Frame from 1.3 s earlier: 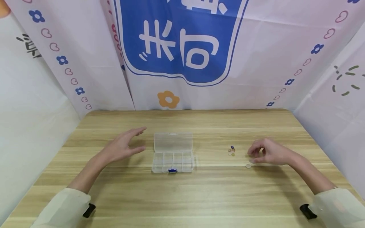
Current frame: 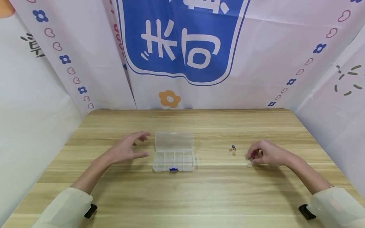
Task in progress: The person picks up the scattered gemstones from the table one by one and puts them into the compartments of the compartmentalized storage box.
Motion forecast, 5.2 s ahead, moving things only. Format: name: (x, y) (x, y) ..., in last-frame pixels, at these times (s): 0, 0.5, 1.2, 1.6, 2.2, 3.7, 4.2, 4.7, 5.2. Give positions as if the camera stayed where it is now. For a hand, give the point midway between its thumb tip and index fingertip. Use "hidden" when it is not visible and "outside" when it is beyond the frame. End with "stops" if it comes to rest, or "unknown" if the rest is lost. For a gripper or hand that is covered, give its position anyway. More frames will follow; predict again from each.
small pale blue gemstone: (251, 160) (250, 160) (248, 156) (243, 150) hidden (210, 144) (206, 145) (201, 145) (198, 147)
left hand: (145, 143) (147, 149) (149, 156) (150, 158) stops
right hand: (244, 161) (243, 160) (242, 156) (237, 151) (230, 146) (204, 143) (200, 144) (196, 145) (192, 146)

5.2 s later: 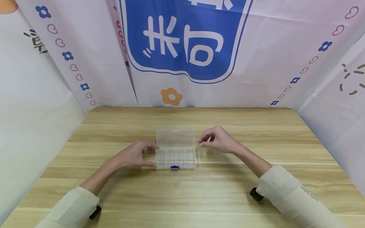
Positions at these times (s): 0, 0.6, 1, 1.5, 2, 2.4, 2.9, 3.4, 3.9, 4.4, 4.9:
small pale blue gemstone: (199, 145) (193, 147) (184, 149) (174, 149) (167, 152) (163, 153) (161, 154) hidden hidden hidden (164, 154)
right hand: (194, 144) (188, 147) (179, 149) (169, 149) (163, 152) (158, 153) (156, 153) (156, 155) (155, 155) (156, 154) (164, 149)

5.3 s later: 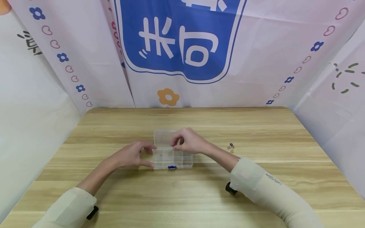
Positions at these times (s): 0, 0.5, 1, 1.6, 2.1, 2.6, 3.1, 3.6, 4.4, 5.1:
right hand: (168, 148) (179, 144) (189, 141) (204, 142) (210, 141) (219, 142) (230, 147) (236, 154) (241, 164) (239, 161)

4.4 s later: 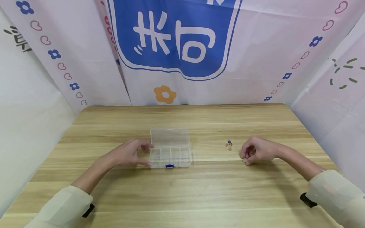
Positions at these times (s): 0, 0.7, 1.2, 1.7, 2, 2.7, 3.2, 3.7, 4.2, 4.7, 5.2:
clear round gemstone: (245, 160) (243, 157) (238, 151) (233, 147) (229, 144) (225, 141) (219, 140) (212, 140) (203, 140) (195, 141) (189, 142)
right hand: (239, 162) (237, 159) (233, 151) (228, 148) (224, 145) (219, 140) (213, 140) (207, 141) (199, 141) (190, 141) (184, 143)

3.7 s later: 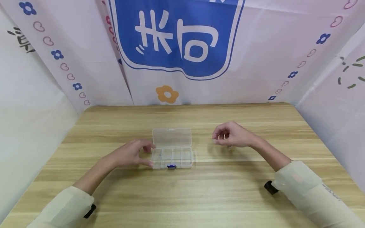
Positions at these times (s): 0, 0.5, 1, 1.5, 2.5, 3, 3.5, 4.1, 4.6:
clear round gemstone: (215, 141) (206, 140) (198, 141) (191, 143) (180, 149) (173, 152) (166, 158) (161, 160) (157, 161)
right hand: (209, 142) (201, 141) (192, 142) (186, 144) (175, 150) (169, 153) (161, 160) (156, 161) (152, 161)

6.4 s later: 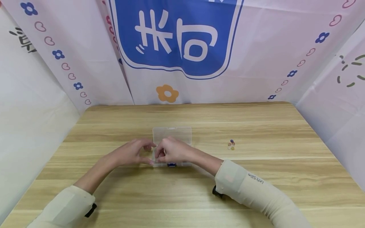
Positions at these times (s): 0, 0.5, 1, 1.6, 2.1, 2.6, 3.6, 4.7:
right hand: (153, 159) (157, 157) (169, 153) (184, 151) (200, 145) (219, 138) (227, 140) (225, 140)

